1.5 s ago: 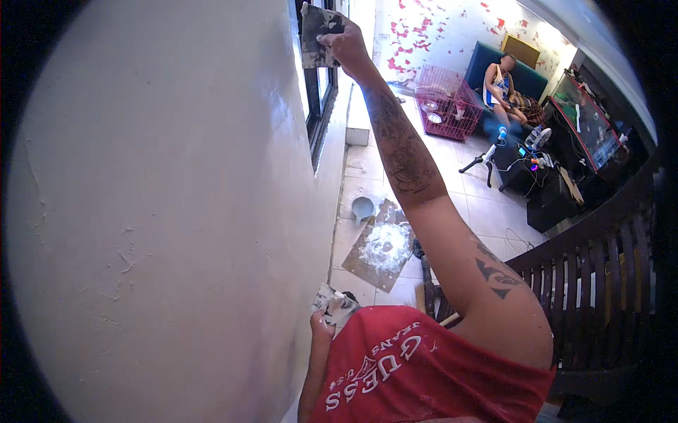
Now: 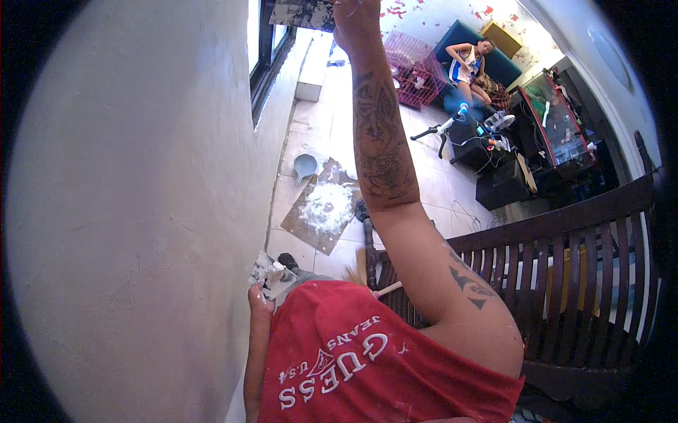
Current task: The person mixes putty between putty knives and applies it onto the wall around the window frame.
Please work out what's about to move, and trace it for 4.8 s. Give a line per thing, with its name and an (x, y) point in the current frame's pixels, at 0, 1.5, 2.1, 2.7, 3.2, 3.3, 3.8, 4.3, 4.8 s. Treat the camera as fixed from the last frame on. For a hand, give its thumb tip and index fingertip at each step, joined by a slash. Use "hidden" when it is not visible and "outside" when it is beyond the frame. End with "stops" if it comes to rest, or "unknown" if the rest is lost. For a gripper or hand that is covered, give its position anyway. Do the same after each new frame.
dark wide putty knife: (302, 13) (301, 130) (335, 227) (323, 202) outside outside outside outside outside
right hand: outside (312, 136)/(311, 115) (346, 228)/(338, 209) (338, 208)/(330, 186) outside outside outside outside outside

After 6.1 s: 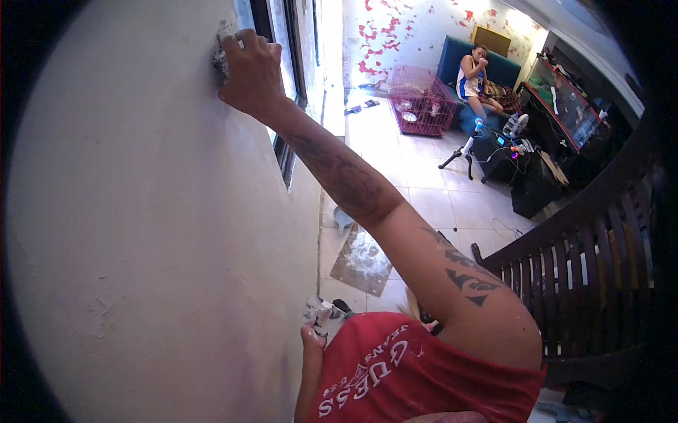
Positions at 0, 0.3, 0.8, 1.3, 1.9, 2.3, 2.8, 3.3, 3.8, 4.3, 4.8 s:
dark wide putty knife: (220, 55) (222, 48) (248, 41) (278, 46) (343, 204) (361, 213) (366, 218) (358, 217) (282, 52) (246, 25) (230, 67)
right hand: (233, 78)/(229, 46) (237, 71)/(233, 43) (256, 66)/(252, 36) (296, 62)/(282, 21) (346, 216)/(346, 184) (365, 227)/(368, 199) (370, 231)/(372, 202) (362, 232)/(360, 215) (289, 61)/(280, 35) (253, 41)/(244, 14) (244, 88)/(231, 57)

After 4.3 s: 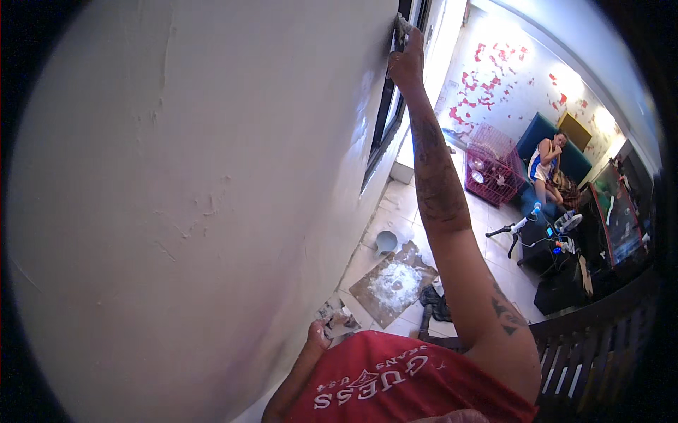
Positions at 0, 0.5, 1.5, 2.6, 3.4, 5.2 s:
dark wide putty knife: (400, 37) (381, 66) (413, 89) (409, 76) (423, 113) (419, 159)
putty knife coated with white putty: (338, 318) (338, 320) (342, 318) (343, 306) (350, 297) (342, 305)
left hand: (327, 318)/(334, 313) (331, 320)/(336, 317) (337, 330)/(337, 323) (336, 312)/(340, 306) (342, 299)/(349, 297) (332, 307)/(337, 300)
right hand: (400, 53)/(403, 26) (384, 90)/(386, 58) (414, 95)/(420, 74) (413, 63)/(406, 59) (432, 105)/(421, 85) (428, 165)/(427, 149)

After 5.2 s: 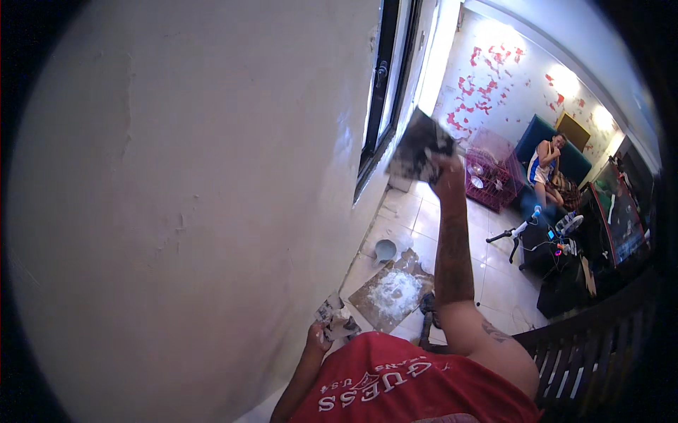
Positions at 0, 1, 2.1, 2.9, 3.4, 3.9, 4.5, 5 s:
dark wide putty knife: (420, 146) (389, 44) (344, 74) (376, 80) (360, 60) (406, 278) (430, 304) (407, 323)
putty knife coated with white putty: (337, 318) (339, 319) (334, 323) (341, 317) (338, 318) (337, 301) (362, 308) (372, 306)
left hand: (326, 322)/(332, 314) (332, 325)/(336, 316) (330, 325)/(338, 319) (337, 327)/(340, 318) (328, 322)/(336, 314) (335, 316)/(336, 304) (360, 318)/(354, 306) (366, 310)/(366, 309)
right hand: (431, 152)/(429, 134) (376, 60)/(388, 40) (348, 108)/(350, 65) (377, 104)/(385, 70) (356, 100)/(366, 62) (410, 290)/(417, 268) (433, 313)/(420, 300) (422, 324)/(403, 320)

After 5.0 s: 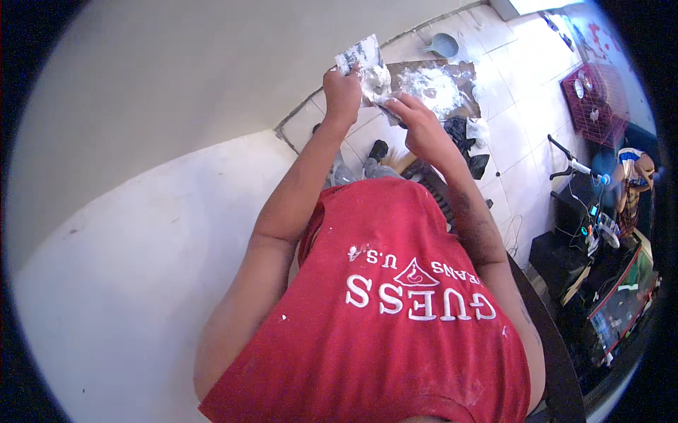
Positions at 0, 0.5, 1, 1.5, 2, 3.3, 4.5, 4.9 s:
dark wide putty knife: (390, 110) (446, 41) hidden hidden hidden hidden hidden hidden
putty knife coated with white putty: (363, 69) (356, 86) (321, 81) (311, 78) (304, 79) (326, 86) (323, 87) (317, 85)
left hand: (353, 69)/(355, 69) (339, 102)/(341, 98) (308, 86)/(318, 81) (298, 76)/(306, 73) (289, 93)/(295, 86) (310, 93)/(318, 89) (311, 86)/(317, 84) (305, 76)/(314, 76)
right hand: (409, 124)/(387, 103) (455, 53)/(448, 32) unknown

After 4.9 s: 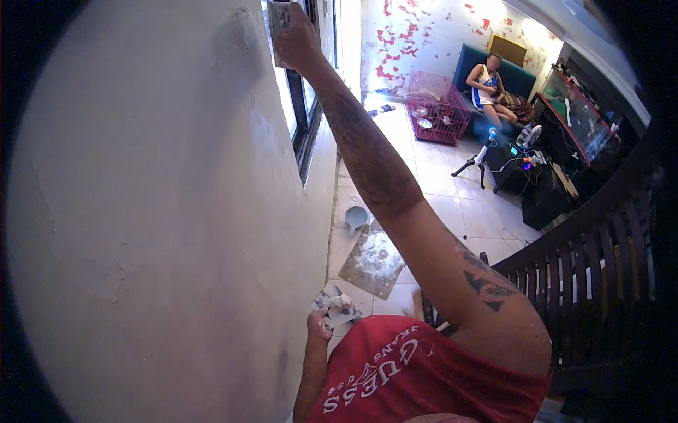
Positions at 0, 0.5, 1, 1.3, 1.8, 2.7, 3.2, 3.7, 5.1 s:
dark wide putty knife: (279, 26) (281, 17) (275, 15) (271, 17) (272, 17) (250, 20) (215, 89) (256, 37) (211, 91)
left hand: (324, 307)/(329, 302) (325, 309)/(330, 303) (322, 312)/(327, 306) (321, 314)/(327, 306) (320, 311)/(325, 303) (330, 316)/(332, 309) (336, 317)/(334, 309) (330, 313)/(331, 308) (326, 306)/(331, 297)
right hand: (283, 25)/(279, 2) (287, 20)/(279, 2) (279, 22)/outside (276, 23)/outside (273, 27)/(272, 0) (254, 36)/(262, 14) (228, 104)/(221, 65) (257, 38)/(263, 16) (225, 114)/(220, 69)

